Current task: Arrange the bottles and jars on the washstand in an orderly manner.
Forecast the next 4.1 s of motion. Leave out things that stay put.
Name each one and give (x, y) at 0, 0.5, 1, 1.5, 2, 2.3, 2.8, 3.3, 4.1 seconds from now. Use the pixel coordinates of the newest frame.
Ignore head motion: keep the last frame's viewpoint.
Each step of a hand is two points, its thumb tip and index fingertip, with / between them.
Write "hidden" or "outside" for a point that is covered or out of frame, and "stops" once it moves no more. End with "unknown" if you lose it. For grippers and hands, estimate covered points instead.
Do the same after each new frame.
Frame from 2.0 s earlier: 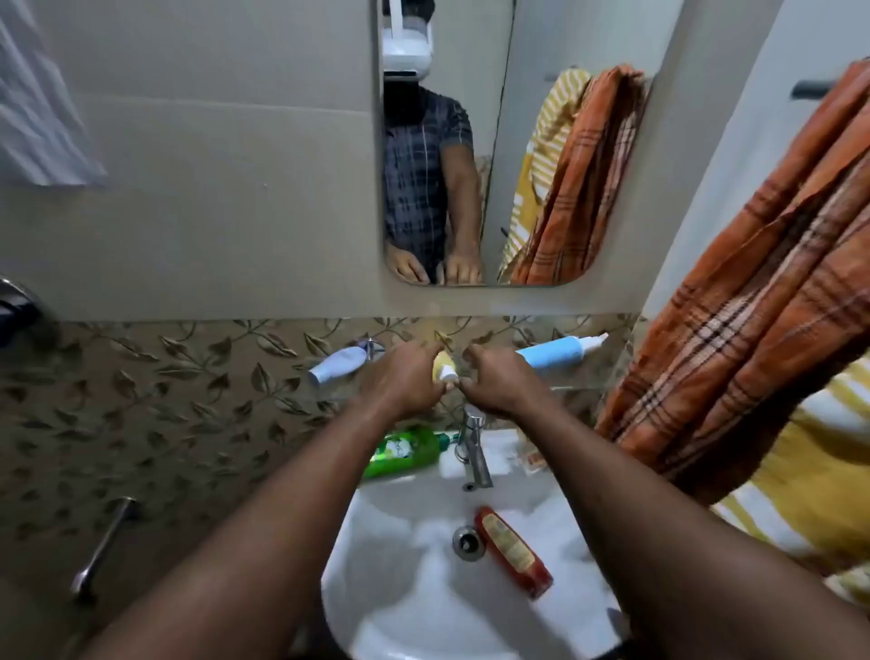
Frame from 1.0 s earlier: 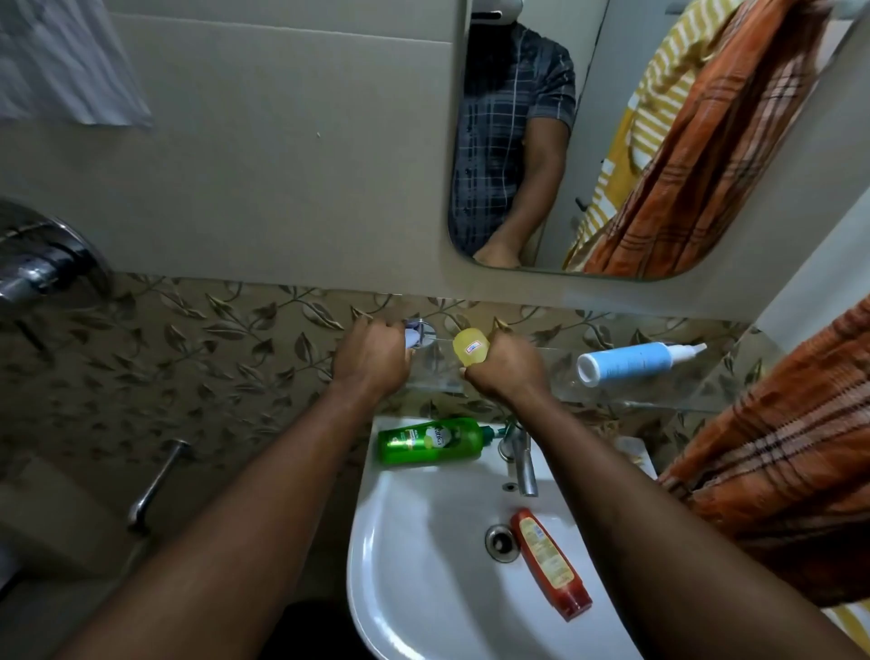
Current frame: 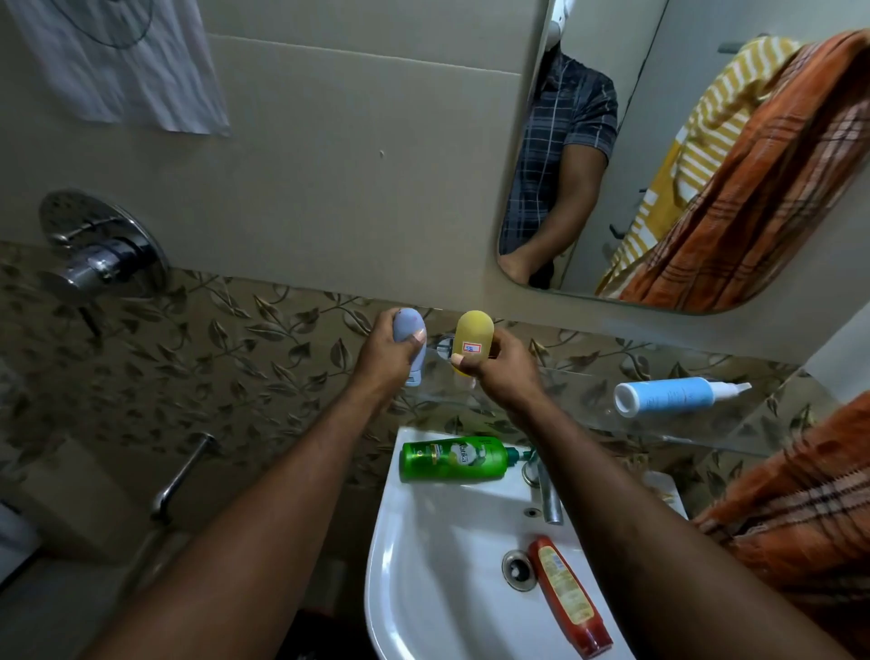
yellow squeeze tube: (472, 342) (454, 345) (445, 341) stops
blue bottle with white pump: (674, 396) (674, 396) (674, 396) (674, 396) (674, 396) (674, 396) (674, 392) (671, 395) (663, 368)
left hand: (420, 332)/(411, 320) (410, 361)/(401, 328) (406, 365)/(393, 341) (404, 369)/(390, 344) (416, 364)/(395, 343) (512, 388)/(508, 377) (629, 405)/(623, 372) (630, 413)/(626, 390) (643, 406)/(641, 362)
right hand: (452, 360)/(467, 338) (433, 375)/(454, 345) (426, 372)/(447, 348) (424, 374)/(442, 350) (447, 390)/(470, 355) (512, 394)/(509, 382) (662, 398)/(674, 407) (675, 385)/(675, 403) (654, 388)/(681, 360)

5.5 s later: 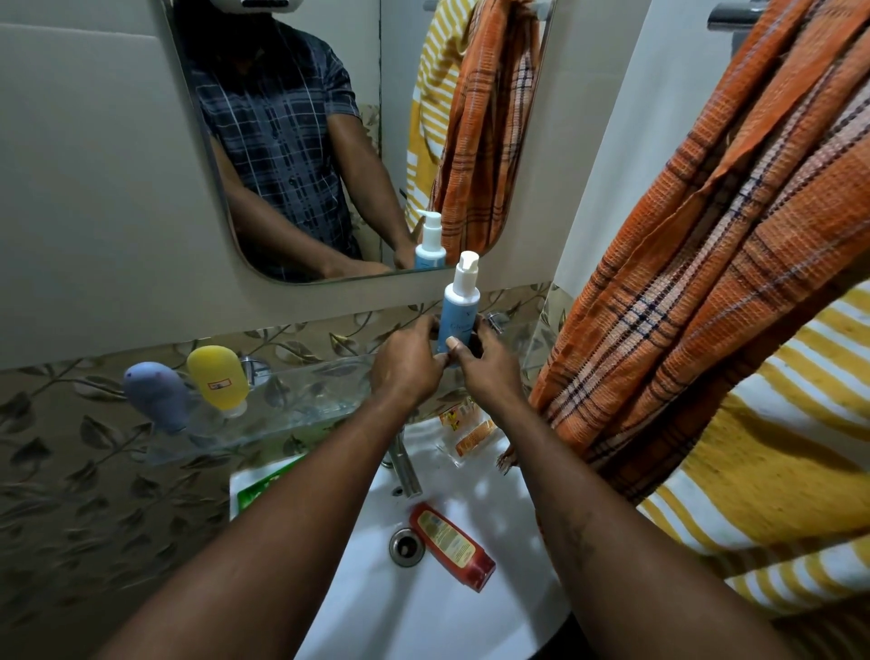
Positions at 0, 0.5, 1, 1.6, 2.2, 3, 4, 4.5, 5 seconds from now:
green pump bottle: (265, 487) (265, 487) (265, 487) (294, 467) (279, 460) (305, 483) (508, 311) (508, 298) (511, 289)
left hand: (450, 350)/(437, 317) (428, 366)/(424, 359) (413, 466)/(420, 465) (295, 494)/(294, 462) (304, 502)/(288, 474) (374, 509)/(348, 484) (449, 346)/(437, 313) (477, 340)/(453, 295) (471, 336)/(451, 299)
right hand: (450, 340)/(466, 314) (463, 385)/(475, 359) (431, 471)/(427, 468) (330, 496)/(335, 496) (320, 482)/(328, 493) (350, 492)/(370, 462) (499, 322)/(524, 294) (496, 317)/(515, 293) (489, 330)/(506, 302)

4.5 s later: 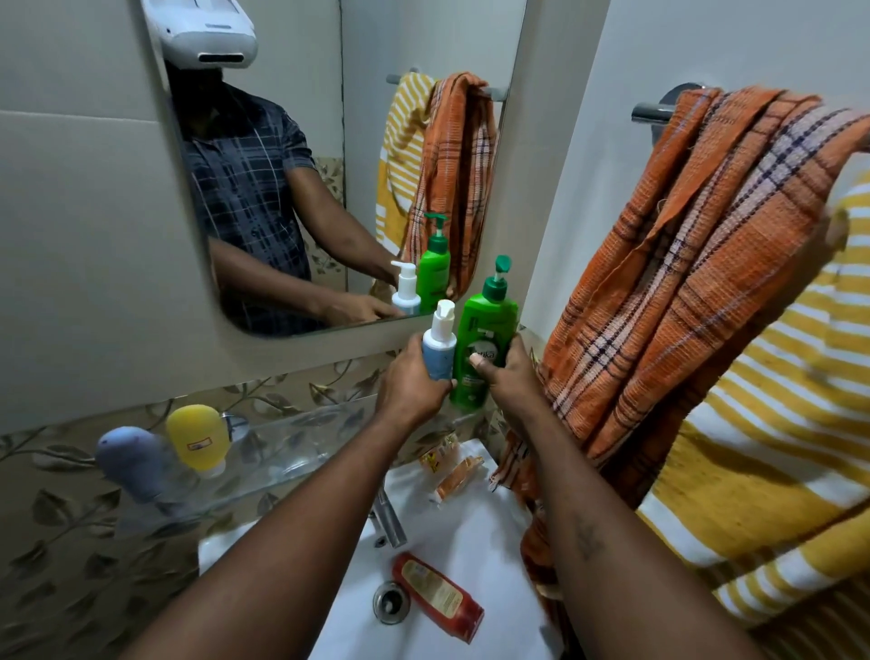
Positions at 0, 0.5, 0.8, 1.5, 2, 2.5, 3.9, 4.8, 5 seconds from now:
red bottle: (438, 596) (438, 596) (438, 596) (438, 596) (438, 596) (438, 596) (436, 590) (416, 627) (402, 641)
left hand: (455, 381)/(430, 340) (449, 378)/(428, 344) (448, 381)/(428, 351) (452, 381)/(433, 353) (454, 381)/(432, 350) (458, 400)/(427, 359) (419, 595)/(428, 569) (425, 592)/(428, 624) (411, 627)/(410, 629)
right hand: (472, 359)/(487, 335) (465, 372)/(479, 344) (450, 372)/(500, 330) (463, 368)/(493, 339) (458, 378)/(503, 338) (472, 377)/(526, 339) (445, 606)/(449, 585) (429, 642)/(441, 627) outside/(413, 632)

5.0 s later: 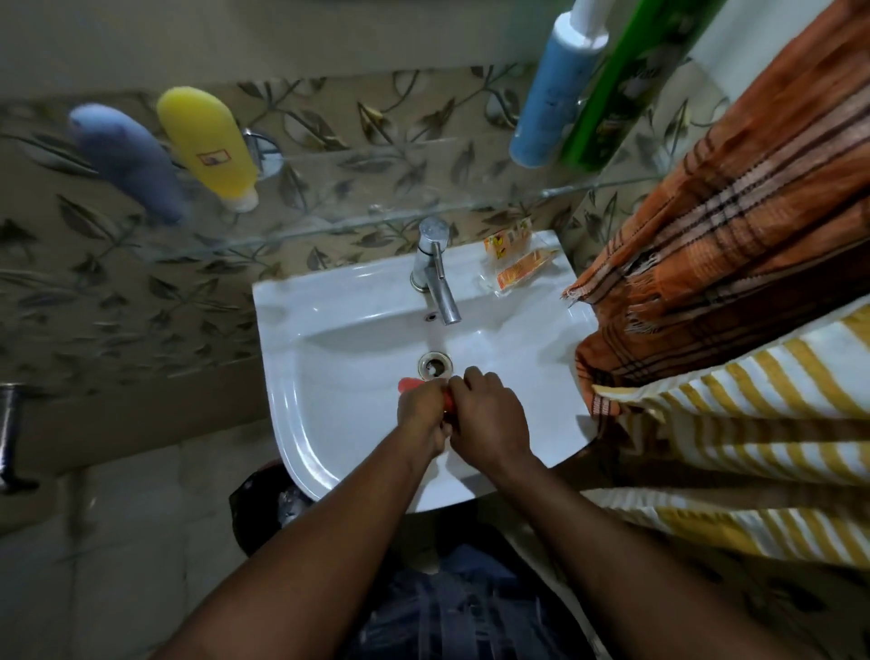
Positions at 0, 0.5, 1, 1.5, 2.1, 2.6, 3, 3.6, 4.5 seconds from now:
red bottle: (442, 397) (387, 349) (335, 133) (316, 72) (312, 82) (307, 85) (297, 87) (296, 85) (297, 93)
left hand: (454, 391)/(452, 392) (385, 324)/(395, 312) (357, 149)/(310, 70) (329, 123)/(293, 55) (308, 178)/(284, 112) (299, 204)/(279, 139) (298, 224)/(279, 162) (313, 223)/(293, 177) (354, 206)/(346, 165)
right hand: (458, 426)/(456, 396) (400, 368)/(412, 334) (372, 200)/(355, 120) (352, 133)/(346, 71) (333, 176)/(331, 117) (331, 185)/(326, 120) (321, 188)/(317, 126) (318, 193)/(327, 130) (368, 200)/(376, 146)

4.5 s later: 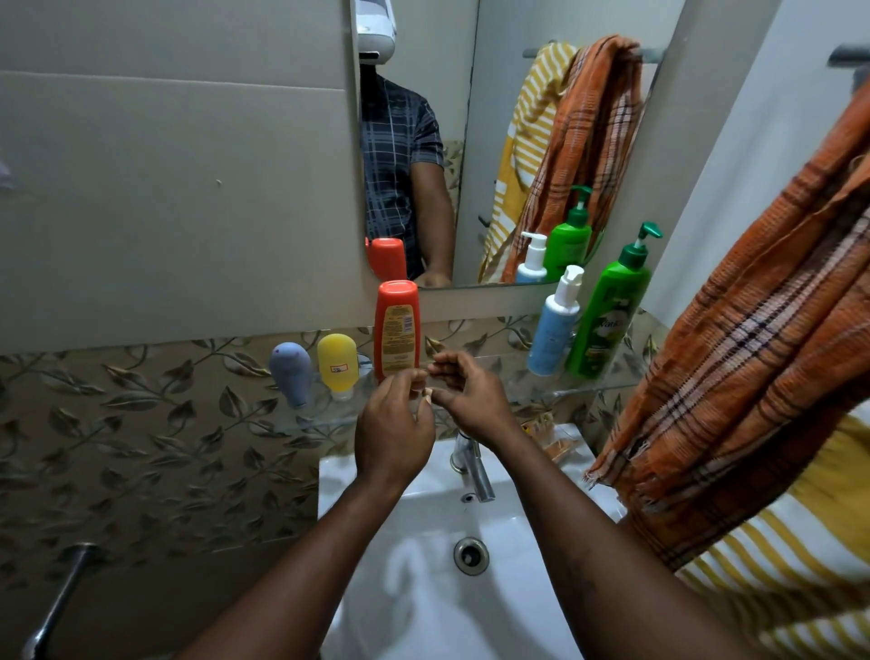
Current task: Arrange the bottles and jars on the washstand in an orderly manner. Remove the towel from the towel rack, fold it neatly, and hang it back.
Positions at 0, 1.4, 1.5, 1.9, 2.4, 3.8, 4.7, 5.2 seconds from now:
orange plaid towel: (748, 354) (748, 354) (748, 354) (836, 271) (817, 364) (761, 387) outside outside
yellow and white striped towel: (802, 544) (802, 544) (802, 544) (802, 544) (802, 544) outside hidden hidden
left hand: (422, 400)/(420, 375) (775, 380)/(765, 364) (805, 333)/(770, 290) (846, 258)/(835, 238) (848, 375)/(865, 361) outside outside (858, 627)/(857, 603)
right hand: (430, 396)/(438, 364) (778, 464)/(776, 457) (788, 455)/(790, 432) (834, 384)/(848, 335) outside outside outside outside

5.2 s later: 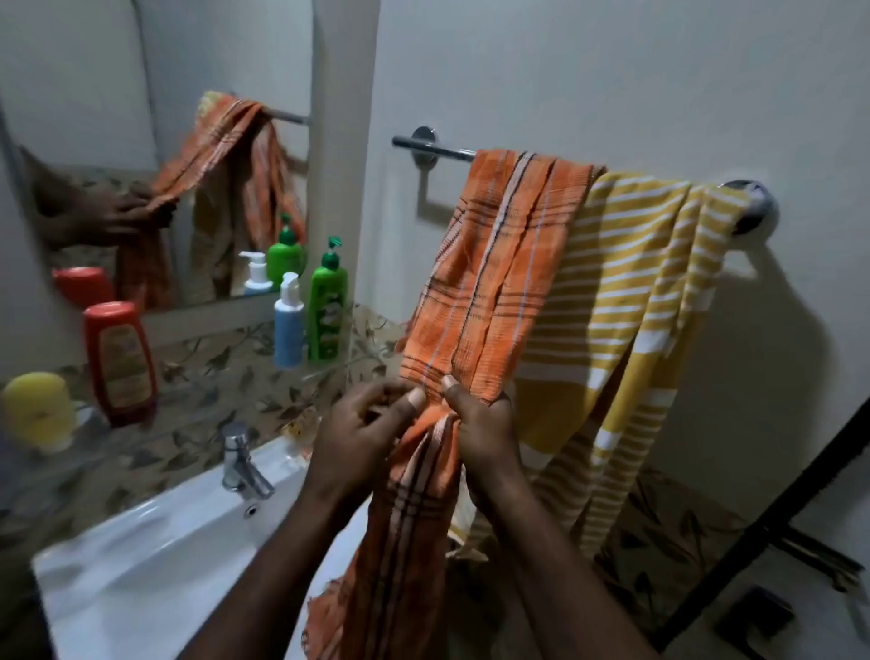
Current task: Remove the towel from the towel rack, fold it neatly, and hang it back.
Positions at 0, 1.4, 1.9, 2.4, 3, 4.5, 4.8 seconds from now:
orange plaid towel: (449, 381) outside outside outside outside outside outside
left hand: (419, 399)/(423, 394) (414, 613)/(429, 606) unknown
right hand: (438, 375)/(454, 358) outside unknown

